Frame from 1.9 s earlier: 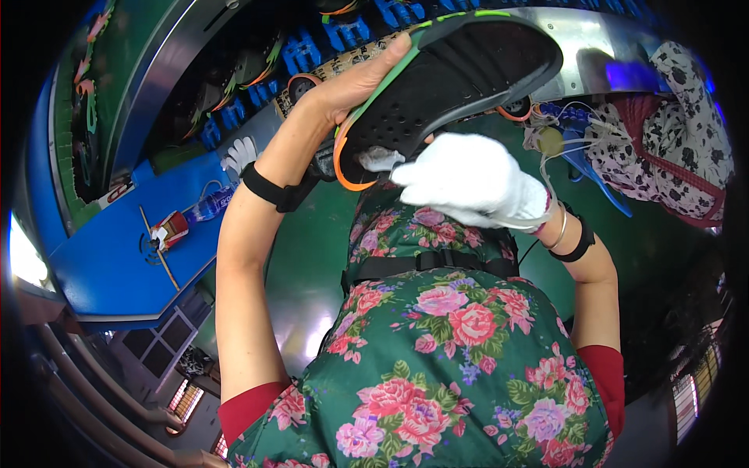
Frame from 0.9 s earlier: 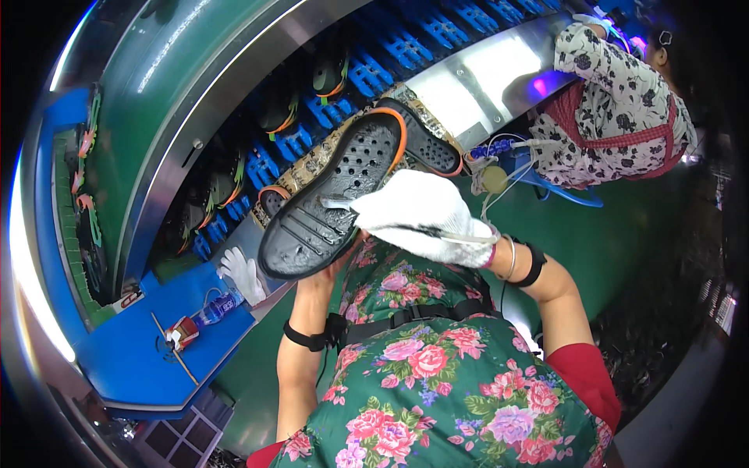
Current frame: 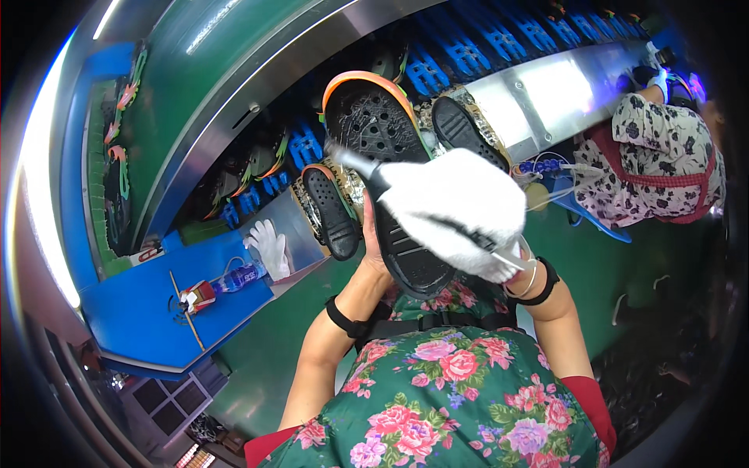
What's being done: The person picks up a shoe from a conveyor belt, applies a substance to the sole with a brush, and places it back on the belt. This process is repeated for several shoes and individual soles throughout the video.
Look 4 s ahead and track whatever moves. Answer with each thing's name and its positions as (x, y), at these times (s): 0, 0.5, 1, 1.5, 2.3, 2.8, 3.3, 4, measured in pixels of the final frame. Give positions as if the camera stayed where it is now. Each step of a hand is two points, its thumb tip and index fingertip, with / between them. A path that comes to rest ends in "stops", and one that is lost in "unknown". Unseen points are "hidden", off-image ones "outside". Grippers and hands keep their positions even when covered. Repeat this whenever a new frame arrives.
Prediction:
glue brush with feed tube: (396, 193) (399, 189) (410, 207) (402, 251) (411, 241) (410, 255) (432, 211) (456, 226)
black shoe sole with orange and green trim: (386, 181) (373, 166) (344, 159) (324, 150) (365, 155) (400, 163) (391, 164) (319, 198)
left hand: (349, 195)/(407, 173) (337, 177)/(403, 147) (305, 169)/(381, 121) (305, 156)/(359, 105) (297, 150)/(399, 135) (346, 141)/(383, 138) (346, 151)/(397, 146) (270, 246)/(350, 183)
right hand: (407, 215)/(385, 192) (411, 221)/(387, 204) (417, 242)/(396, 223) (404, 269)/(390, 261) (419, 264)/(408, 258) (420, 287)/(399, 281) (437, 217)/(431, 209) (458, 231)/(465, 224)

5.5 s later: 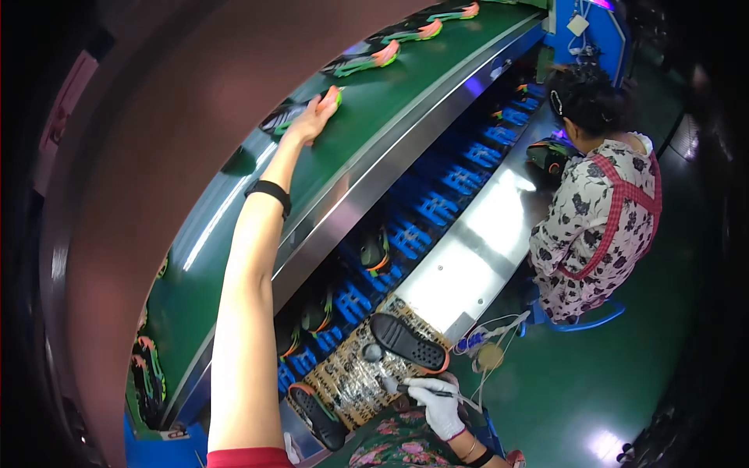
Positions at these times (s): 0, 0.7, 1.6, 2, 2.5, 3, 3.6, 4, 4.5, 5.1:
glue brush with feed tube: (415, 390) (395, 382) (287, 413) (282, 392) (272, 385) (281, 405) (309, 421) (330, 427) (331, 411) (311, 417)
black shoe sole with orange and green trim: (298, 113) (221, 313) (322, 399) (315, 402) (315, 401) hidden hidden hidden hidden hidden
left hand: (338, 103)/(315, 94) (196, 348)/(209, 341) (289, 393)/(298, 376) (275, 405)/(295, 375) (281, 411)/(293, 377) unknown
right hand: (413, 390)/(410, 382) (391, 385)/(385, 376) (287, 422)/(278, 408) (290, 402)/(273, 393) (287, 403)/(270, 394) (292, 417)/(279, 410) (302, 430)/(295, 420) (324, 435)/(317, 426) (329, 428)/(317, 420) (323, 431)/(312, 423)

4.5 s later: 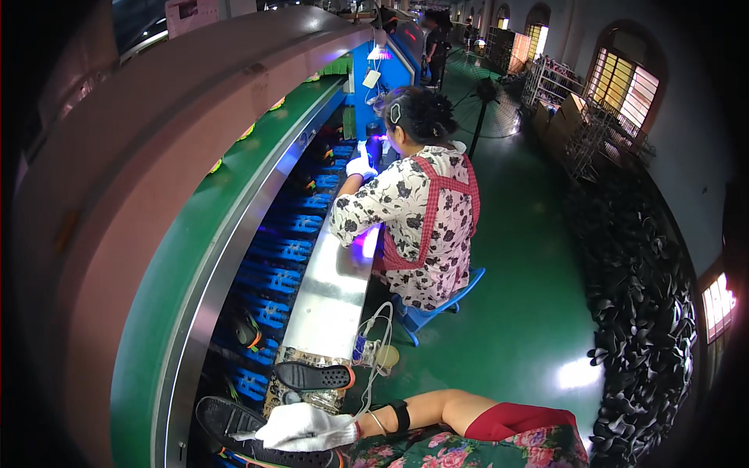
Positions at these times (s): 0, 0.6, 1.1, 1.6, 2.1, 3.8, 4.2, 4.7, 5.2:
glue brush with feed tube: (279, 436) (265, 446) (283, 447) (293, 459) (291, 451) (305, 455) (304, 463) (303, 461) (315, 460)
black shoe sole with orange and green trim: hidden hidden (247, 441) (233, 442) (232, 447) (219, 445) (222, 442) stops
right hand: (288, 455)/(272, 451) (283, 455)/(269, 450) (297, 456)/(279, 451) outside/(287, 466) (301, 457)/(291, 454) (318, 463)/(305, 461) outside (318, 466)/(306, 463) (319, 463)/(310, 459)

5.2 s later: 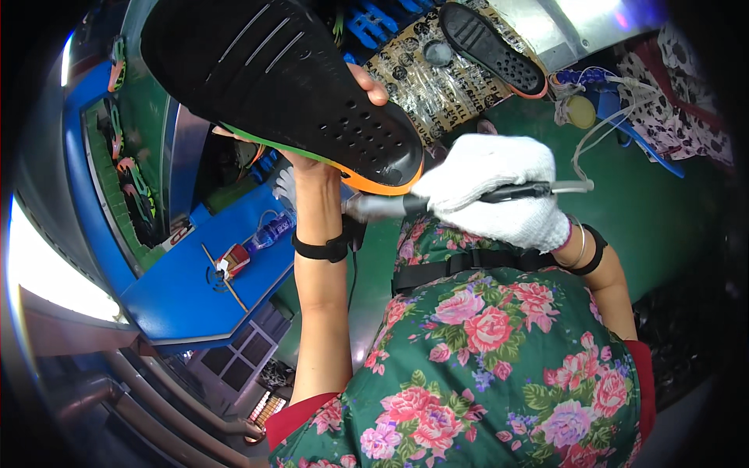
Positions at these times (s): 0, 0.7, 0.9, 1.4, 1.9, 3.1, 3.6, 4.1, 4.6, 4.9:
glue brush with feed tube: (439, 201) (430, 232) (427, 200) (426, 193) (471, 103) (494, 247) (392, 166) (372, 215) (391, 194) (400, 204)
black shoe sole with orange and green trim: (293, 88) (360, 91) (385, 83) (405, 99) (402, 99) (403, 156) (406, 148) (384, 138) (348, 143) (331, 138)
left hand: (226, 125)/(344, 70) (253, 74)/(386, 46) (274, 58)/(389, 44) (331, 56)/(395, 67) (373, 96)/(405, 83) (351, 161)/(428, 120) (358, 169)/(418, 123) (358, 158)/(418, 120) (302, 165)/(374, 87) (290, 169)/(354, 80)
right hand: (440, 209)/(435, 197) (444, 241)/(424, 239) (443, 229)/(422, 230) (437, 227)/(415, 227) (445, 121)/(434, 106) (480, 268)/(473, 261) (430, 234)/(370, 225) (412, 231)/(369, 220) (413, 232)/(379, 221) (427, 243)/(390, 232)

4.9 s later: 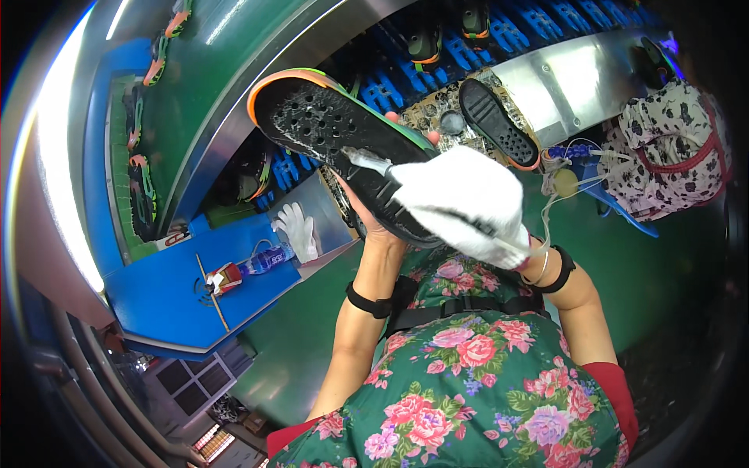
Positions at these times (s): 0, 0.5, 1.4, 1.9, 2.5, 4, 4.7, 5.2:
glue brush with feed tube: (407, 183) (413, 228) (433, 242) (435, 220) (431, 248) (449, 158) (461, 170) (481, 170)
black shoe sole with orange and green trim: (357, 150) (341, 143) (348, 141) (373, 146) (412, 150) (158, 200) (147, 224) hidden
left hand: (323, 166)/(380, 113) (317, 156)/(370, 105) (304, 159)/(367, 98) (306, 148)/(398, 115) (351, 131)/(395, 127) (150, 238)/(164, 182) (151, 193)/(128, 234) (303, 1)/outside
right hand: (421, 217)/(401, 196) (422, 241)/(406, 228) (438, 257)/(428, 249) (444, 245)/(431, 236) (452, 275)/(426, 273) (460, 164)/(451, 148) (462, 172)/(455, 159) (482, 174)/(477, 162)

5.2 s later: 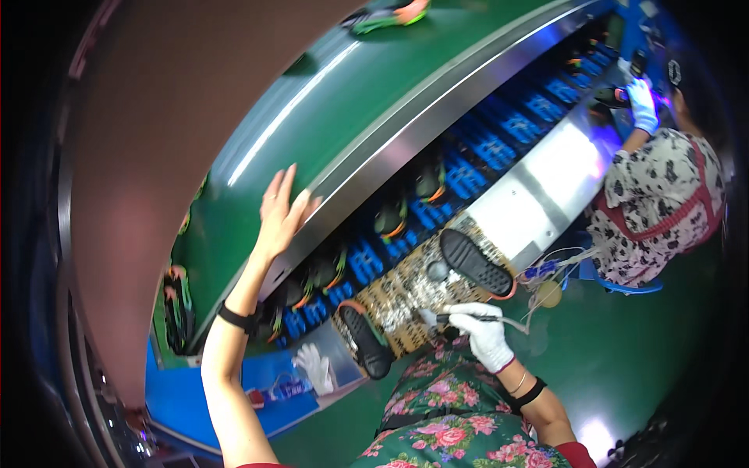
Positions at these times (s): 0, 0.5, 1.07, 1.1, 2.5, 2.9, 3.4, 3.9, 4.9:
glue brush with feed tube: (454, 317) (488, 322) (465, 301) (462, 305) (382, 306) (371, 310) (363, 343) (372, 333) (388, 358)
black shoe sole with orange and green trim: (386, 16) (369, 5) (289, 202) (285, 224) (383, 329) (388, 334) (373, 328) (366, 328) (348, 314)
left hand: (307, 196)/(291, 167) (402, 12)/(378, 3) (279, 237)/(281, 240) (269, 264)/(274, 263) (344, 332)/(374, 299) (349, 337)/(390, 301) (342, 332)/(386, 303) (343, 331)/(392, 308) (315, 327)/(376, 302)
right hand: (455, 320)/(450, 311) (485, 322)/(483, 313) (460, 305)/(455, 294) (455, 305)/(450, 295) (389, 325)/(379, 309) (389, 332)/(374, 320) (380, 357)/(360, 351) (390, 349)/(374, 339) (393, 376)/(379, 369)

